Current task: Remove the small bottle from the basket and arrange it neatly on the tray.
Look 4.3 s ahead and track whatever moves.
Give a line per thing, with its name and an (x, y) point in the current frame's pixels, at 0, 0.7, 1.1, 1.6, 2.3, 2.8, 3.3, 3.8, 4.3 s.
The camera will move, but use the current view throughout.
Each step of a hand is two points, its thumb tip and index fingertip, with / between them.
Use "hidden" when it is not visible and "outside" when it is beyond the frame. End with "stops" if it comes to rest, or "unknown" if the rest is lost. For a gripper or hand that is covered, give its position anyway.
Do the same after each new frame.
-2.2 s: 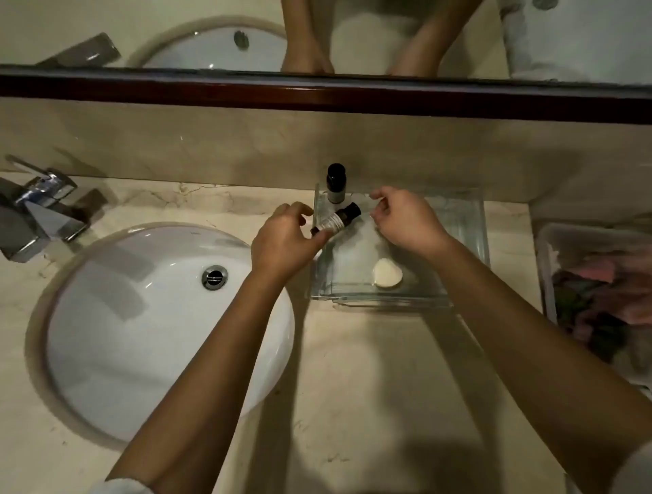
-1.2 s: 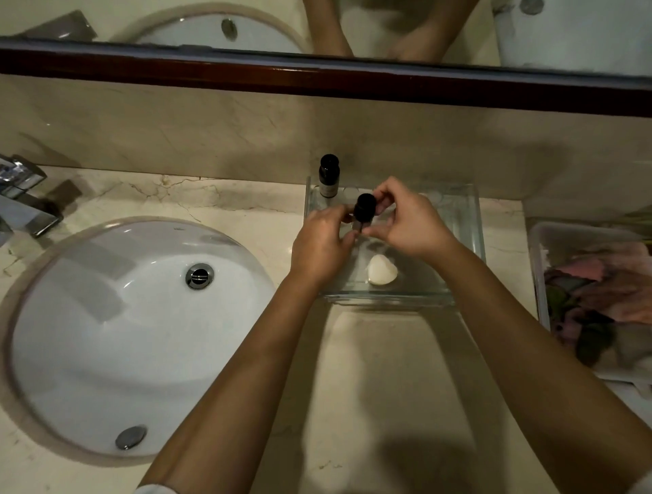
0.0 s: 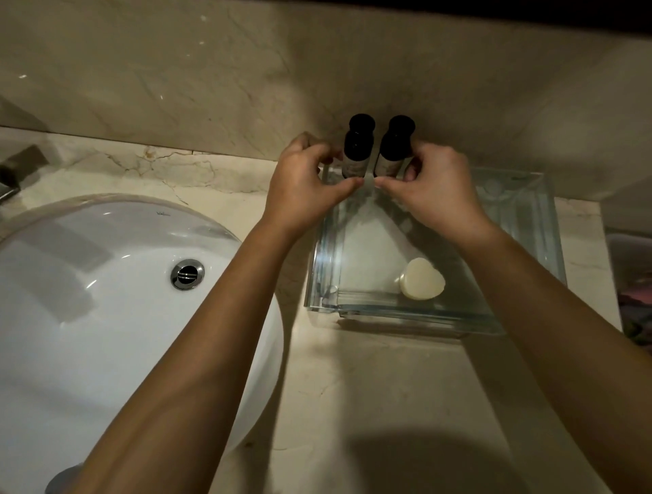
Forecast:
clear glass tray: (436, 247) (436, 247) (436, 247) (436, 247) (436, 247) (436, 247) (440, 247) (443, 238) (449, 241)
left hand: (361, 174)/(341, 154) (365, 177)/(348, 148) (364, 177)/(349, 147) (362, 177)/(349, 147) (362, 177)/(350, 151) (319, 193)/(299, 169) (323, 241)/(321, 228) (331, 230)/(325, 219) (329, 223)/(304, 218)
right hand: (373, 175)/(403, 170) (369, 176)/(385, 163) (366, 178)/(388, 164) (372, 174)/(387, 157) (370, 172)/(387, 158) (528, 210)/(548, 196) (543, 283)/(534, 277) (546, 275)/(540, 267) (597, 272)/(580, 263)

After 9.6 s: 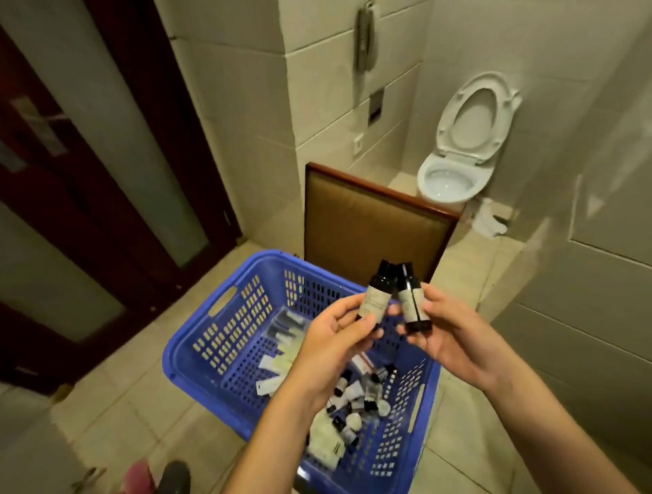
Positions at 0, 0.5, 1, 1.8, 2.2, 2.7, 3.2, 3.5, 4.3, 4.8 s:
small dark bottle with black cap: (378, 293) (484, 337) outside hidden hidden hidden hidden hidden hidden hidden
small dark bottle with black cap: (412, 297) (545, 359) outside hidden hidden hidden hidden hidden hidden hidden
left hand: (374, 320)/(378, 298) (491, 367)/(492, 344) outside unknown
right hand: (420, 308)/(391, 285) (544, 388)/(515, 335) outside unknown

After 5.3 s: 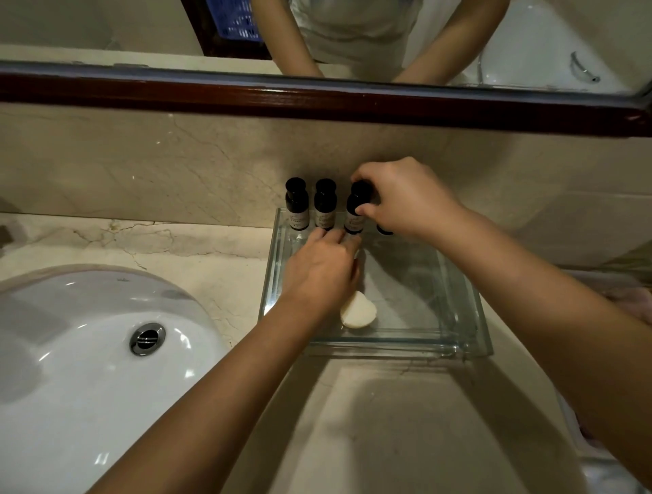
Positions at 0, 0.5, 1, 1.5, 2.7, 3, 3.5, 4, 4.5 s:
small dark bottle with black cap: (384, 228) (384, 228) (396, 207) (397, 206) (395, 207) (395, 207) (383, 217) stops
left hand: (359, 250)/(359, 231) (361, 249)/(364, 222) (361, 247)/(365, 218) (361, 247)/(365, 218) (361, 247)/(365, 219) (360, 248)/(365, 219) (334, 257)/(337, 245) (326, 243)/(326, 228) (327, 247)/(327, 229)
right hand: (353, 204)/(349, 176) (441, 174)/(443, 159) (373, 230)/(394, 216) (381, 225)/(394, 212) (379, 223)/(394, 212) (380, 224)/(395, 214) (394, 220)/(407, 219) (313, 193)/(317, 166) (315, 193)/(320, 169)

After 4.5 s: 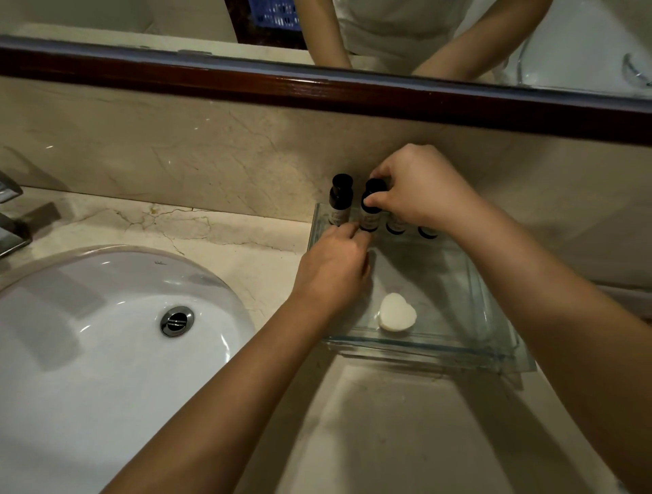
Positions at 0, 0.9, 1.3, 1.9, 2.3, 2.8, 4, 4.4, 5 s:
small dark bottle with black cap: (428, 232) (428, 232) (428, 232) (448, 211) (444, 211) (444, 211) hidden hidden hidden
left hand: (367, 247)/(367, 228) (339, 234)/(333, 238) (348, 221)/(328, 197) (344, 214)/(324, 204) (343, 215)/(325, 206) (342, 216)/(326, 209) unknown
right hand: (361, 192)/(366, 167) (379, 185)/(385, 150) (448, 241)/(462, 220) (419, 226)/(435, 219) (415, 226)/(429, 216) (416, 229)/(430, 226) unknown

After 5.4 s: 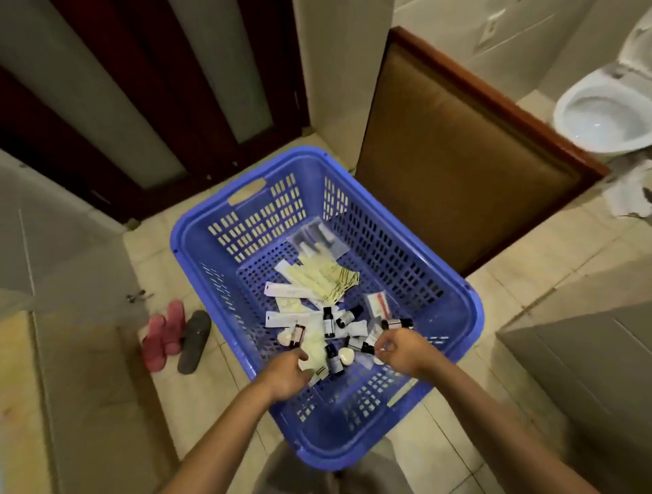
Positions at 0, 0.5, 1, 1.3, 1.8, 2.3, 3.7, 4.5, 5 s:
small dark bottle with black cap: (361, 345) (361, 345) (354, 344) (352, 330) (352, 317) (363, 289) hidden hidden hidden
left hand: (312, 369)/(306, 358) (308, 336)/(296, 327) (317, 339)/(299, 326) (316, 340)/(299, 331) (315, 338)/(305, 331) (338, 319)/(333, 328) unknown
right hand: (377, 347)/(381, 352) (369, 345)/(371, 340) (363, 345)/(366, 339) (355, 334)/(361, 335) (344, 318)/(350, 312) (359, 291)/(362, 288) unknown

